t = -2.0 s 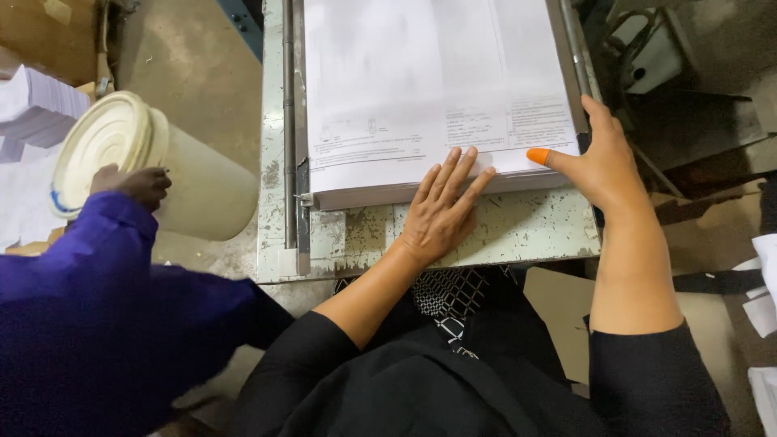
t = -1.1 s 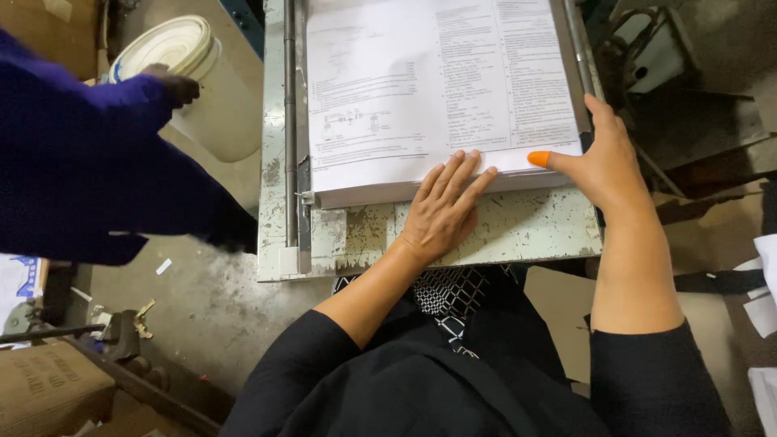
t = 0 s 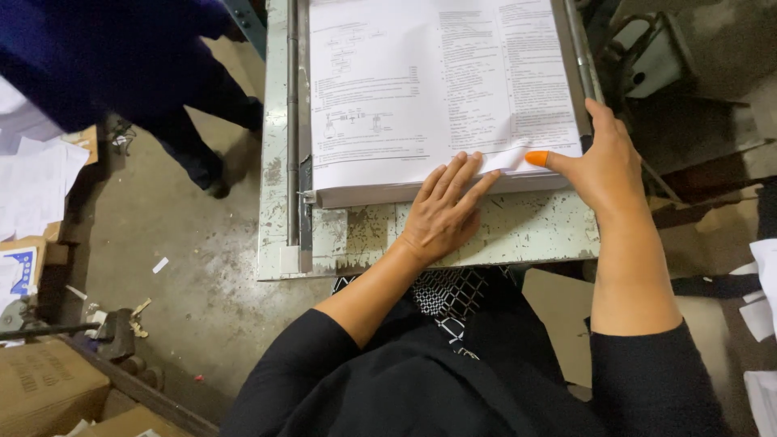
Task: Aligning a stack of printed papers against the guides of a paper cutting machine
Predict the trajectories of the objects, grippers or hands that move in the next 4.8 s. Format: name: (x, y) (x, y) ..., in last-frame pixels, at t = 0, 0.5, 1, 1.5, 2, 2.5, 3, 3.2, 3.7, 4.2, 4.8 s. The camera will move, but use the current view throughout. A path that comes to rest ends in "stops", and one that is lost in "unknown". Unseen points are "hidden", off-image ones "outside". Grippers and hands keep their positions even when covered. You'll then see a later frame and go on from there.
stack of printed paper sheets: (442, 89) (423, 67) (417, 59) (423, 72) stops

